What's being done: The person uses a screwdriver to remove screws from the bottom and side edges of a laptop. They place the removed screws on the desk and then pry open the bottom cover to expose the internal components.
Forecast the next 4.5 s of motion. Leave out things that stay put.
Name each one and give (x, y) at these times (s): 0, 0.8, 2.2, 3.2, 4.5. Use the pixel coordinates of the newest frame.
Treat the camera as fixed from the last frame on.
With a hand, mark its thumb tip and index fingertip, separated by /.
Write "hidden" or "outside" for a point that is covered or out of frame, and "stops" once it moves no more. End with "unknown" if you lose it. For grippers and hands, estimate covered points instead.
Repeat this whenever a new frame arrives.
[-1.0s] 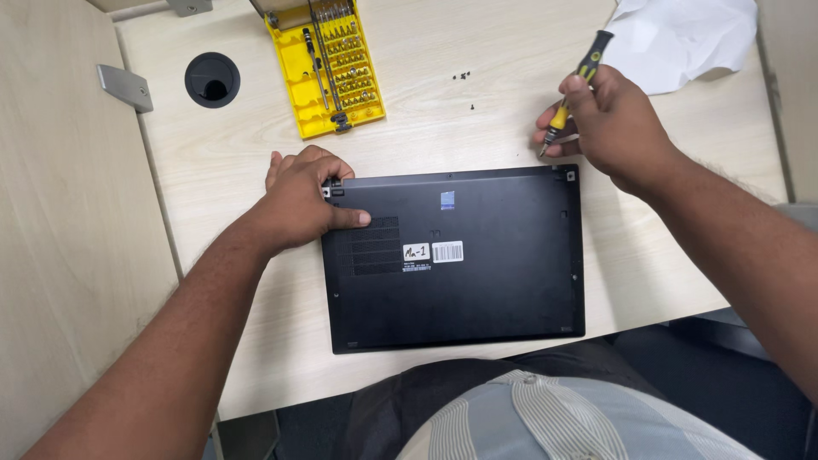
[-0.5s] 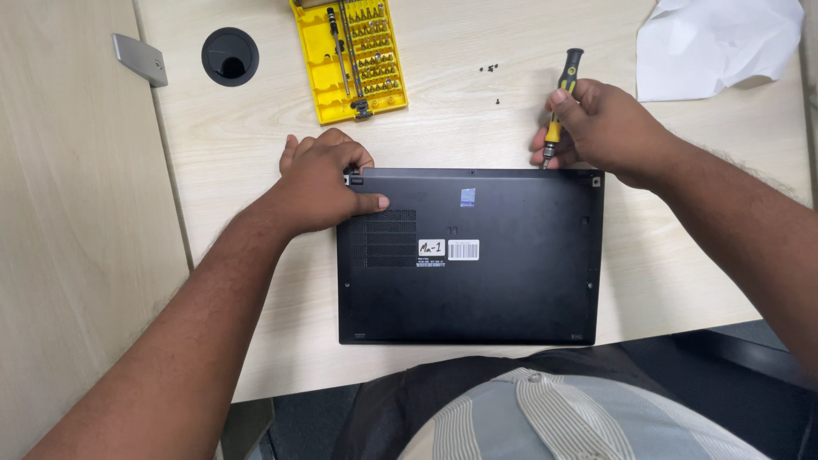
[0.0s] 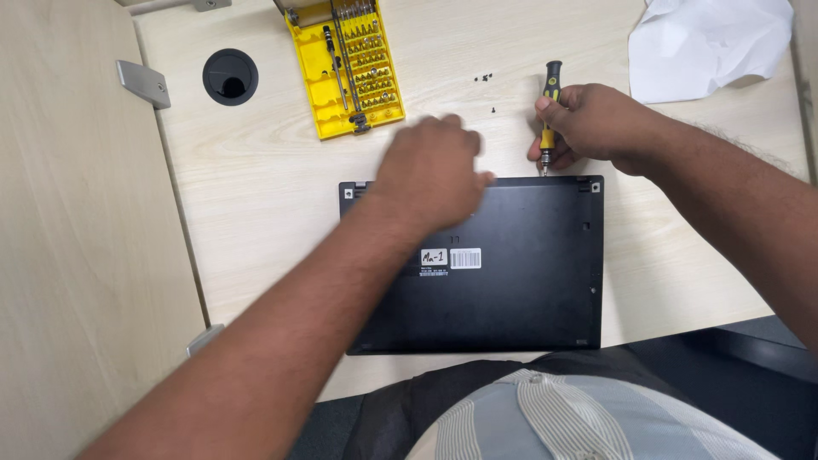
yellow and black screwdriver: (550, 116) (672, 126) (665, 267) (662, 304) (649, 350)
black laptop bottom cover: (473, 266) (482, 262) (487, 269) (491, 266) (496, 273)
left hand: (484, 185)/(456, 160) (554, 206)/(518, 184) (547, 197)/(530, 188) (542, 188)/(524, 187) (537, 182)/(519, 178)
right hand: (539, 100)/(540, 126) (679, 102)/(650, 126) (663, 252)/(644, 268) (662, 294)/(644, 305) (650, 336)/(635, 351)

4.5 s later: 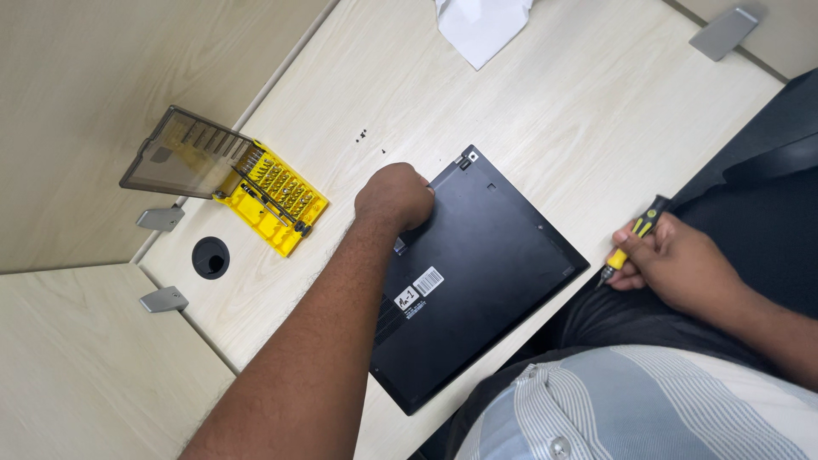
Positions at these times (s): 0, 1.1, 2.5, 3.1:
yellow and black screwdriver: (633, 239) (563, 204) (589, 151) (578, 135)
black laptop bottom cover: (458, 279) (442, 271) (433, 244) (416, 275)
left hand: (430, 195)/(420, 201) (394, 193)/(392, 170) (349, 350)/(349, 324) (415, 450)/(426, 419)
right hand: (620, 229)/(627, 248) (534, 217)/(539, 223) (541, 167)/(545, 166) (538, 77)/(529, 143)

